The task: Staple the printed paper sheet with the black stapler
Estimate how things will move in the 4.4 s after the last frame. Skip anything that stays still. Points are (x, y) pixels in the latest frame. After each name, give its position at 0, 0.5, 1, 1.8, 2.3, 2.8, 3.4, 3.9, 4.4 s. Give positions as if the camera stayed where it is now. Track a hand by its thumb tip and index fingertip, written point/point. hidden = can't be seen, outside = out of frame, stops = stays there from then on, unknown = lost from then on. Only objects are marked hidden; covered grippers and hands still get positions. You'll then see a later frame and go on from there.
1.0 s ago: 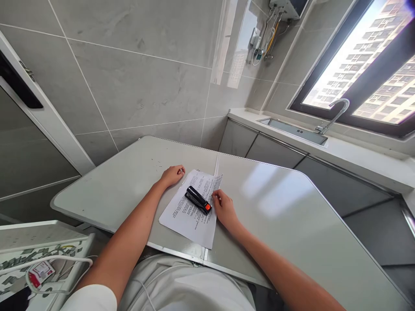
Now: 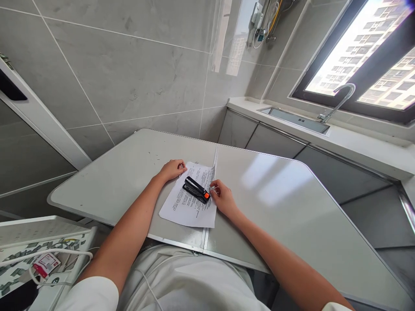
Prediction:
black stapler with orange button: (196, 190) (194, 189) (194, 190) (192, 189) (193, 192) (198, 202) (206, 202) (212, 199) (213, 200)
printed paper sheet: (191, 194) (190, 194) (192, 195) (191, 193) (192, 195) (197, 206) (205, 205) (212, 202) (212, 204)
left hand: (186, 170)/(185, 170) (187, 170)/(186, 168) (186, 164)/(186, 164) (186, 159)/(183, 161) (189, 161)/(185, 162) (194, 171)/(192, 172) (193, 175)/(193, 166) (197, 178)/(199, 177) (197, 179)/(200, 176)
right hand: (212, 191)/(211, 188) (210, 192)/(209, 187) (211, 192)/(215, 183) (204, 184)/(201, 184) (211, 185)/(207, 185) (217, 195)/(213, 194) (222, 193)/(220, 193) (227, 191)/(235, 196) (230, 183)/(231, 190)

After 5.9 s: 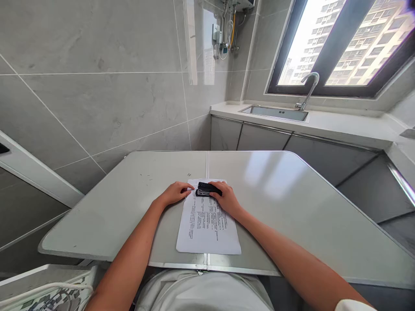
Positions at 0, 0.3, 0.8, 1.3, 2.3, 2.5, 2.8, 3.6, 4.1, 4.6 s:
left hand: (191, 192)/(195, 191) (195, 196)/(197, 192) (197, 197)/(199, 192) (197, 197)/(197, 193) (187, 176)/(193, 182) (183, 173)/(197, 186) (188, 175)/(196, 188) (190, 176)/(194, 180) (196, 209)/(198, 210) (199, 209)/(202, 209)
right hand: (212, 191)/(207, 184) (210, 192)/(208, 183) (224, 184)/(219, 188) (223, 184)/(219, 189) (215, 190)/(213, 186) (216, 196)/(205, 196) (210, 202)/(201, 205) (213, 192)/(216, 190) (199, 209)/(195, 204) (203, 206)/(197, 207)

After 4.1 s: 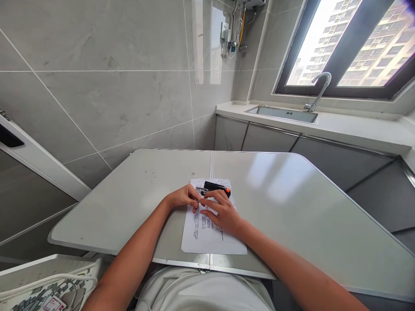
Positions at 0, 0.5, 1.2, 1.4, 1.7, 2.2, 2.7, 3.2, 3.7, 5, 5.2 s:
left hand: (200, 208)/(201, 209) (202, 208)/(205, 208) (203, 212)/(205, 212) (199, 190)/(201, 196) (189, 176)/(189, 182) (189, 178)/(192, 175) (189, 181)/(191, 180) (188, 181)/(192, 181) (187, 181)/(188, 182) (198, 185)/(201, 184) (199, 185)/(201, 183)
right hand: (203, 209)/(199, 203) (206, 205)/(201, 206) (205, 210)/(199, 211) (217, 194)/(214, 196) (240, 183)/(239, 183) (235, 184)/(233, 186) (235, 185)/(231, 180) (235, 186)/(231, 180) (234, 184)/(229, 183) (218, 194)/(214, 185) (218, 194)/(214, 185)

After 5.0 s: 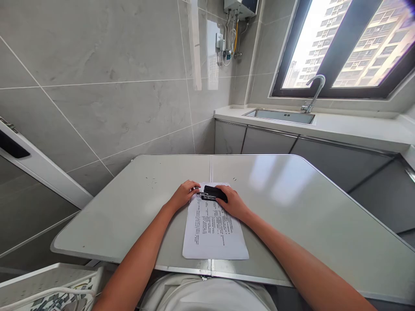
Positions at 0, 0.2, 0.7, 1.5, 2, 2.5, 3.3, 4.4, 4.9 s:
left hand: (199, 189)/(201, 189) (199, 189)/(201, 187) (201, 194)/(203, 194) (202, 195)/(202, 194) (201, 198)/(201, 198) (202, 197)/(203, 197) (202, 195)/(205, 193) (195, 195)/(200, 194) (200, 199)/(201, 201)

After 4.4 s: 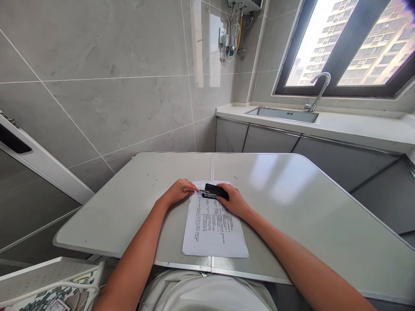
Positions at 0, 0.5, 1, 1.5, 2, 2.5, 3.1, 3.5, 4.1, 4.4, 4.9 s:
black stapler with orange button: (216, 192) (217, 195) (215, 198) (228, 184) (241, 188) (238, 202) (236, 201) (237, 199) (234, 200) stops
printed paper sheet: (214, 218) (214, 218) (214, 218) (217, 219) (209, 210) stops
left hand: (196, 193)/(200, 192) (200, 196)/(201, 199) (204, 201)/(203, 197) (206, 203)/(209, 194) (200, 198)/(202, 192) (201, 197)/(204, 193) (214, 214)/(225, 213) stops
right hand: (219, 196)/(216, 188) (218, 200)/(216, 194) (215, 204)/(215, 197) (225, 188)/(228, 183) (240, 194)/(238, 187) (237, 206)/(227, 195) (233, 204)/(224, 195) (235, 201)/(225, 194) (232, 202)/(223, 195) (232, 203)/(222, 197) (231, 203)/(223, 199)

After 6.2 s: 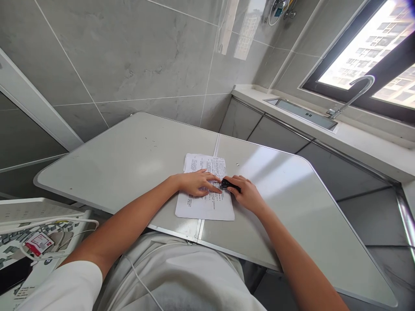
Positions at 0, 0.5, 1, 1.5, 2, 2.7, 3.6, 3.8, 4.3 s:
black stapler with orange button: (231, 185) (231, 185) (230, 186) (228, 186) (239, 174) (219, 189) (238, 200) stops
printed paper sheet: (205, 187) (205, 187) (205, 187) (205, 187) (205, 187) (213, 199) (228, 205) stops
left hand: (208, 192)/(222, 195) (208, 192)/(223, 195) (208, 192)/(223, 195) (207, 191)/(223, 191) (207, 192)/(223, 193) (173, 136)/(169, 150) (171, 140)/(166, 147) (173, 141)/(167, 146) (173, 139)/(171, 138)
right hand: (230, 187)/(222, 180) (229, 187)/(222, 181) (231, 188)/(222, 183) (228, 189)/(222, 181) (244, 179)/(244, 179) (222, 195)/(225, 193) (250, 180)/(254, 190) (254, 176)/(255, 185) (254, 177)/(255, 185)

